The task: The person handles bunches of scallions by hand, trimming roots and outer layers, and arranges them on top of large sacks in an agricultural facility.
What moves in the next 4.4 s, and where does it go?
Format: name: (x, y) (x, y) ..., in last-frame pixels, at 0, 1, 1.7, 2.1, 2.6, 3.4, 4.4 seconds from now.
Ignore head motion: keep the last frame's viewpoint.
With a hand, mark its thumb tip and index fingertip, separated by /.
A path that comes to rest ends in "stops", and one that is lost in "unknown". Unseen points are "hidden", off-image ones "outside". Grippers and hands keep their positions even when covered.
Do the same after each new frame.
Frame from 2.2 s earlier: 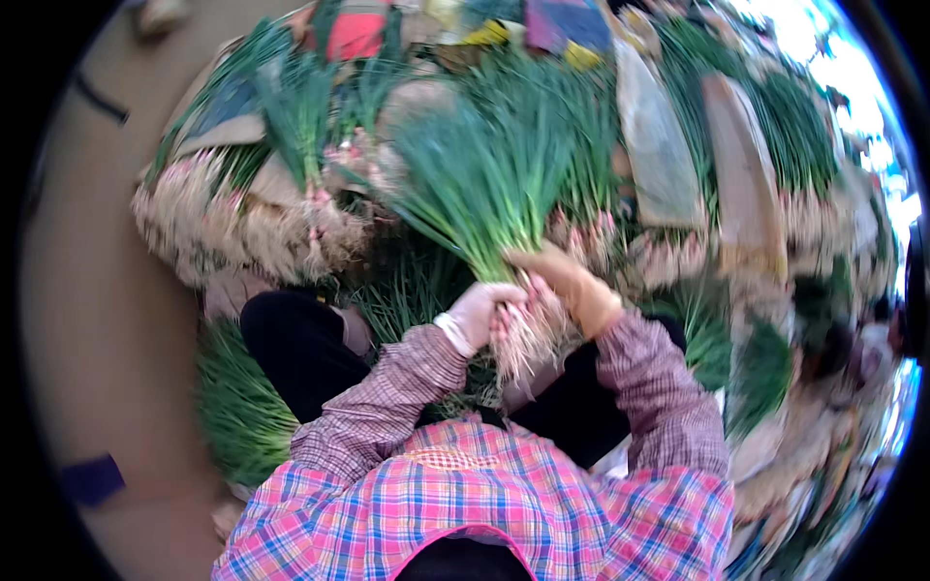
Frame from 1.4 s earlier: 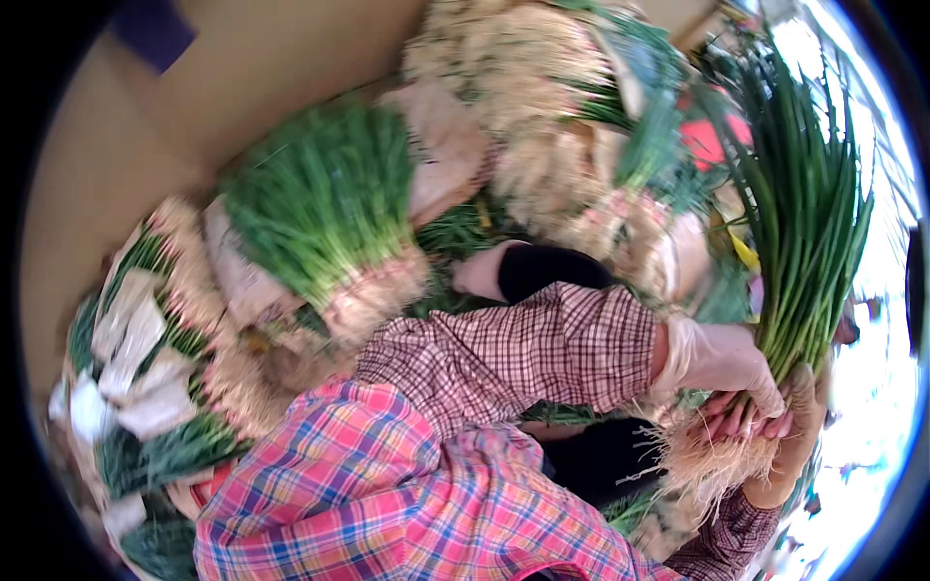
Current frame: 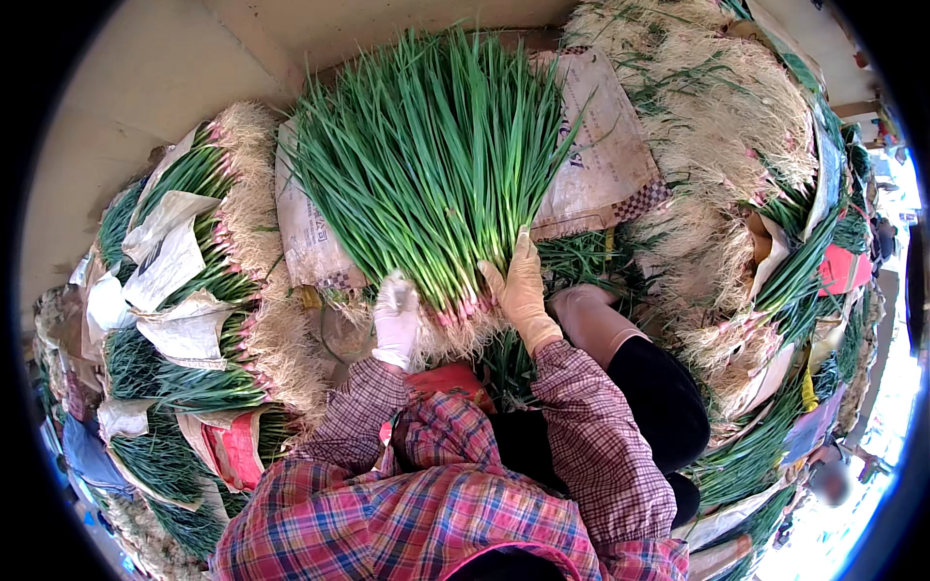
large bunch of green scallions: (440, 218) (468, 191) hidden hidden hidden hidden hidden
bunch of thick pink-bulbed scallions: (873, 240) (873, 240) (799, 298) (778, 284) (792, 327) (784, 323) (820, 342)
left hand: (412, 290)/(396, 268) (436, 196)/(372, 172) (683, 307)/(680, 296) (700, 316)/(699, 309) (717, 327)/(718, 337) (697, 314)/(699, 317) (777, 340)/(772, 345)
right hand: (486, 263)/(529, 227) (633, 256)/(641, 241) (742, 313)/(733, 315) (723, 299)/(716, 290) (741, 365)/(740, 352) (718, 341)/(718, 332) (731, 317)/(758, 339)

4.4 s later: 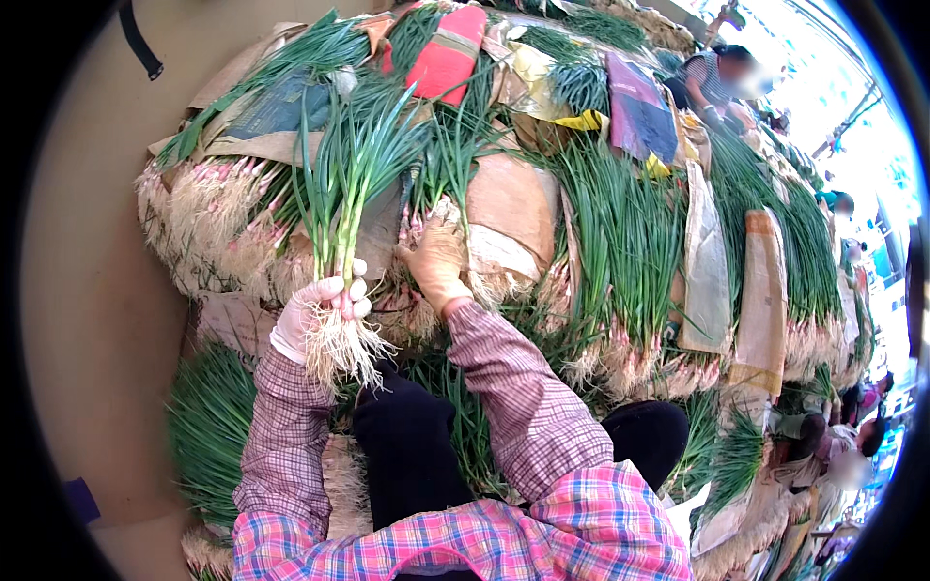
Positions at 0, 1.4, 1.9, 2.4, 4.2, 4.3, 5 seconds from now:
bunch of thick pink-bulbed scallions: (340, 218) (440, 216) (367, 185) (294, 148) (297, 189) (300, 187) (505, 202)
loose bunch of untrimmed scallions: hidden hidden hidden hidden (387, 186) (385, 184) (579, 184)
left hand: (336, 283)/(364, 267) (485, 273)/(487, 275) (401, 256)/(404, 247) (344, 282)/(379, 276) (345, 254)/(351, 254) (350, 252)/(356, 253) (601, 267)/(606, 271)
right hand: (402, 246)/(445, 206) (504, 269)/(510, 258) (418, 269)/(436, 271) (257, 189)/(221, 163) (361, 228)/(399, 209) (366, 226)/(403, 210) (617, 248)/(644, 213)

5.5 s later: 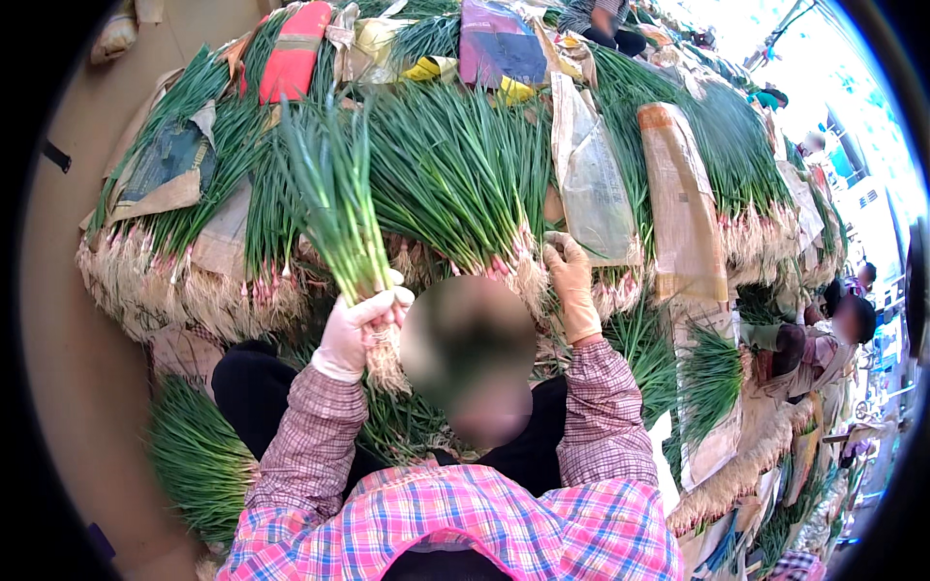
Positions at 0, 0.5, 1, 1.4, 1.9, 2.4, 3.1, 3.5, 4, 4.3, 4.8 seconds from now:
bunch of thick pink-bulbed scallions: (349, 232) (332, 267) (333, 286) (345, 280) (341, 286) (344, 290) (346, 289) (323, 292) (335, 286) (327, 283) (316, 287)
left hand: (390, 291)/(398, 276) (392, 335)/(398, 320) (399, 347)/(406, 342) (405, 356)/(410, 347) (392, 347)/(401, 325) (402, 357)/(416, 344) (391, 355)/(409, 344) (371, 351)/(381, 336) (378, 342)/(391, 318) (378, 343)/(387, 322) (363, 348)/(369, 322)
right hand: (543, 245)/(547, 233) (475, 284)/(475, 291) (406, 314)/(413, 315) (400, 303)/(402, 304) (504, 256)/(514, 265) (413, 296)/(413, 298) (425, 303)/(422, 305) (506, 241)/(511, 241) (505, 282)/(509, 286) (489, 279)/(498, 278) (495, 279)/(490, 265)

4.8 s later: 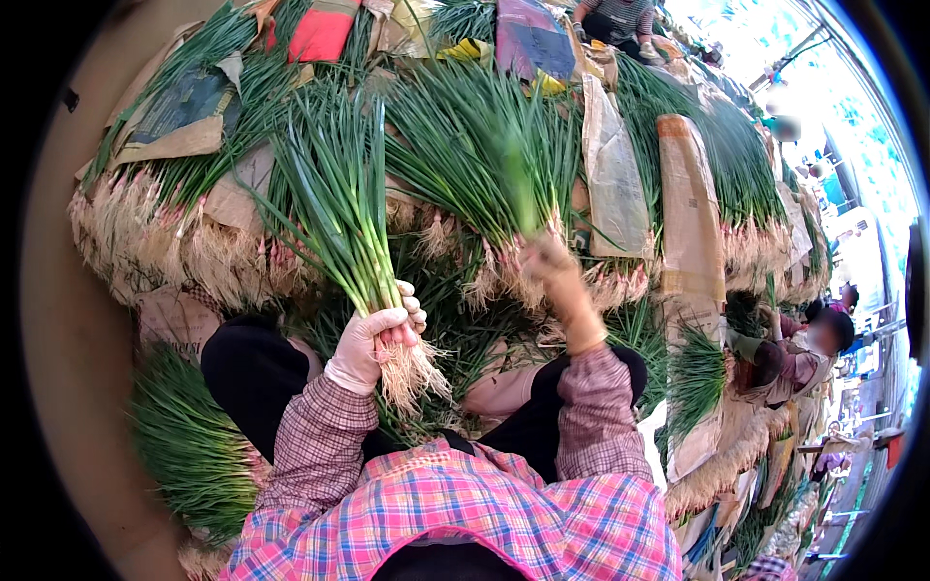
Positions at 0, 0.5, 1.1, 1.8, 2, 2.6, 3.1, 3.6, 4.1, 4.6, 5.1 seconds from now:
bunch of thick pink-bulbed scallions: (355, 244) (352, 246) (361, 251) (369, 258) (354, 253) (370, 257) (366, 266) (348, 252) (342, 253) (295, 262) (296, 257)
few thin scallions: hidden hidden hidden hidden hidden hidden hidden hidden (415, 197) (413, 214) (400, 220)
left hand: (401, 312)/(407, 286) (397, 314)/(405, 290) (408, 315)/(417, 299) (414, 324)/(424, 313) (398, 321)/(406, 300) (419, 316)/(427, 295) (409, 330)/(419, 316) (395, 311)/(407, 306) (385, 308)/(397, 299) (308, 316)/(324, 294) (318, 313)/(335, 295)
right hand: (529, 257)/(525, 243) (509, 257)/(515, 257) (443, 282)/(440, 288) (452, 257)/(443, 269) (509, 262)/(511, 260) (497, 269)/(497, 275) (453, 238)/(449, 236) (520, 239)/(528, 229) (465, 257)/(463, 248) (427, 274)/(433, 269) (391, 287)/(389, 289)

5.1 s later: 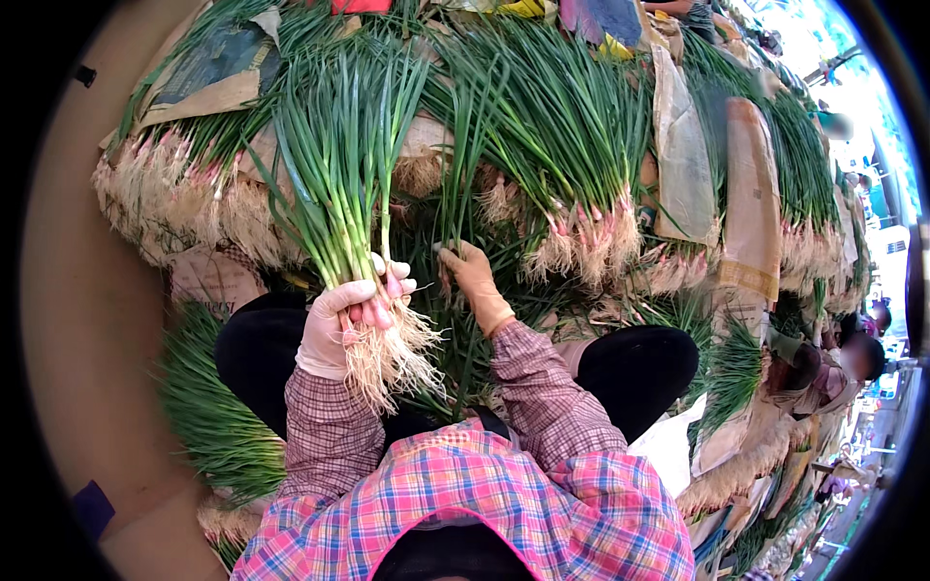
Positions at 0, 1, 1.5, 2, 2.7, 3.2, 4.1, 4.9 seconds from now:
bunch of thick pink-bulbed scallions: (343, 221) (393, 204) (369, 213) (383, 212) (382, 218) (400, 235) (396, 232) (371, 223)
few thin scallions: (459, 182) (708, 340) hidden hidden hidden hidden hidden hidden
single thin scallion: hidden hidden (526, 162) (712, 240) hidden hidden hidden hidden
left hand: (367, 283)/(386, 263) (418, 271)/(433, 255) (406, 276)/(428, 260) (424, 268)/(442, 253) (430, 276)/(443, 252) (444, 298)/(461, 282) (447, 304)/(459, 292) (431, 286)/(440, 260)
right hand: (441, 250)/(438, 252) (689, 340)/(696, 338) (557, 201)/(559, 195) (692, 265)/(685, 259) (578, 202)/(586, 201) (462, 229)/(450, 221) (475, 235)/(471, 242) (543, 201)/(554, 197)

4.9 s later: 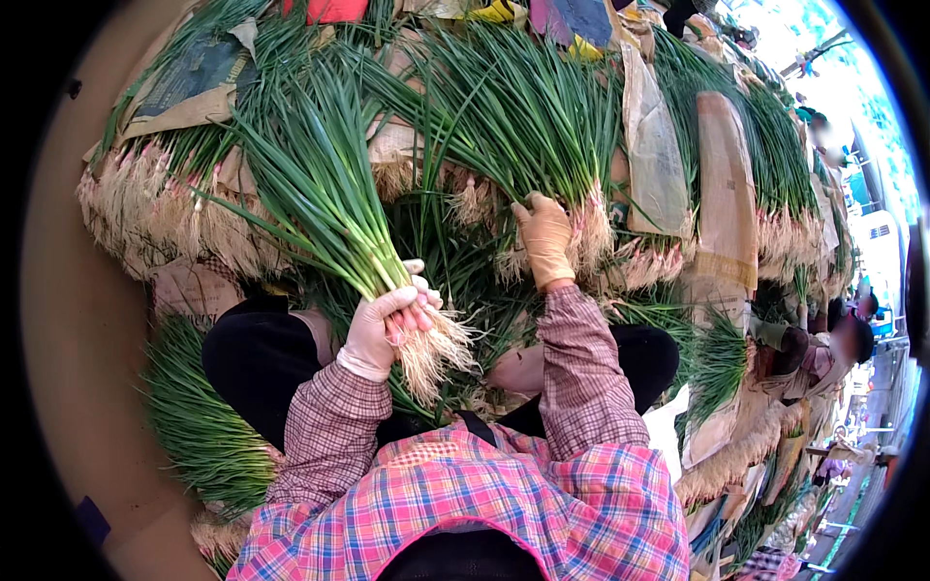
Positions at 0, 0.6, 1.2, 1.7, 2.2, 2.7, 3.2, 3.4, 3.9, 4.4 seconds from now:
bunch of thick pink-bulbed scallions: (352, 229) (370, 241) (359, 232) (376, 244) (369, 229) (472, 204) (445, 276) (465, 326) (154, 488) (237, 441)
left hand: (411, 290)/(419, 265) (426, 299)/(436, 290) (425, 293)/(436, 280) (433, 300)/(443, 288) (431, 309)/(445, 292) (487, 302)/(492, 306) (468, 358)/(474, 363) (504, 391)/(514, 394) (237, 485)/(232, 463) (293, 439)/(290, 432)
right hand: (518, 204)/(529, 201) (435, 254)/(434, 267) (541, 199)/(533, 212) (457, 250)/(455, 257) (448, 267)/(426, 262) (498, 256)/(481, 226) (454, 336)/(446, 329) (489, 372)/(483, 349) (214, 487)/(189, 465) (284, 407)/(282, 391)

